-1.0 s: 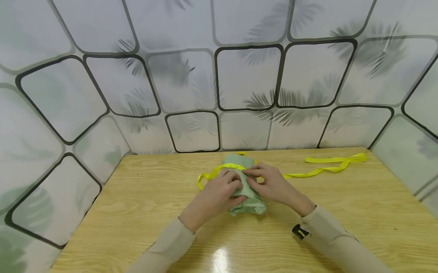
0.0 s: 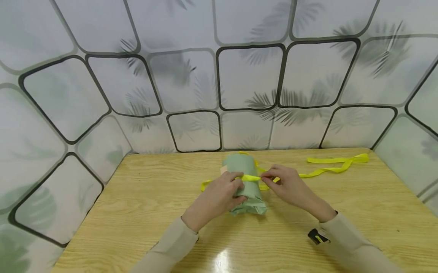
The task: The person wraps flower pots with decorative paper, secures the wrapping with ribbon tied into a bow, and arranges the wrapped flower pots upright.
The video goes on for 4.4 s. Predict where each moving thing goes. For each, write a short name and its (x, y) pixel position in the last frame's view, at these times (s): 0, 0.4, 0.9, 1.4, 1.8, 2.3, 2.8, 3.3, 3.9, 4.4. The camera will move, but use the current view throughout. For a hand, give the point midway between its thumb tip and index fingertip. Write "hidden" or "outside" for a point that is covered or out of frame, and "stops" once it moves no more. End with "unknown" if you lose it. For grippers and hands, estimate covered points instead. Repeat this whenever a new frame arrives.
yellow ribbon: (252, 178) (257, 175) (259, 175) (259, 175) (260, 176) (264, 187) (249, 175) (255, 174) (262, 176) (263, 182)
right hand: (261, 180) (280, 176) (303, 177) (317, 179) (325, 181) (304, 179) (252, 178) (261, 174) (294, 175) (301, 184)

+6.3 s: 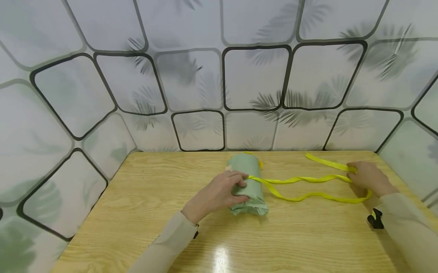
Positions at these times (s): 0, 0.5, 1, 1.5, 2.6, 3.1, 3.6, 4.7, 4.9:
yellow ribbon: (268, 181) (269, 182) (270, 183) (271, 184) (253, 174) (262, 180) (246, 172) (240, 173) (238, 173)
left hand: (246, 194) (247, 194) (248, 194) (249, 192) (248, 191) (247, 193) (245, 193) (228, 175) (220, 176)
right hand: (347, 169) (327, 164) (305, 154) (267, 146) (257, 182) (282, 183) (250, 190) (244, 191) (244, 191)

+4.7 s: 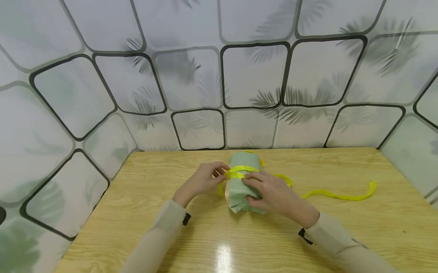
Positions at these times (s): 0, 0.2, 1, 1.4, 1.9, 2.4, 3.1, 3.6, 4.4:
left hand: (228, 174) (220, 174) (165, 184) (167, 174) (220, 169) (227, 175) (213, 177) (226, 170) (233, 181)

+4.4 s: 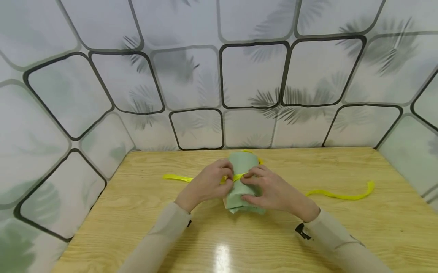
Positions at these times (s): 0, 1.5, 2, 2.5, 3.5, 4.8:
yellow ribbon: (238, 177) (246, 172) (248, 173) (246, 173) (247, 173) (250, 176)
left hand: (232, 181) (247, 173) (244, 173) (242, 172) (243, 172) (242, 176)
right hand: (240, 190) (248, 169) (250, 172) (248, 175) (251, 176) (256, 179)

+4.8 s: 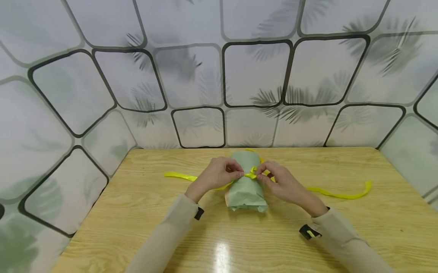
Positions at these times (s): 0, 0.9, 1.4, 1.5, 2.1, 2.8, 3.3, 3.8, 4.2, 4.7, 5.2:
right hand: (257, 178) (263, 177) (271, 174) (273, 173) (273, 178) (279, 182) (290, 170) (301, 161) (306, 156) (306, 158) (287, 181)

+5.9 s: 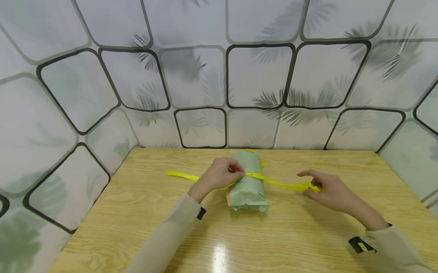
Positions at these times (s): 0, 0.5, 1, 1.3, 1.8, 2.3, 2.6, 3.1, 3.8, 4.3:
left hand: (243, 174) (244, 175) (244, 175) (244, 175) (244, 176) (239, 176) (238, 176) (226, 182) (226, 164) (229, 165)
right hand: (300, 184) (329, 180) unknown

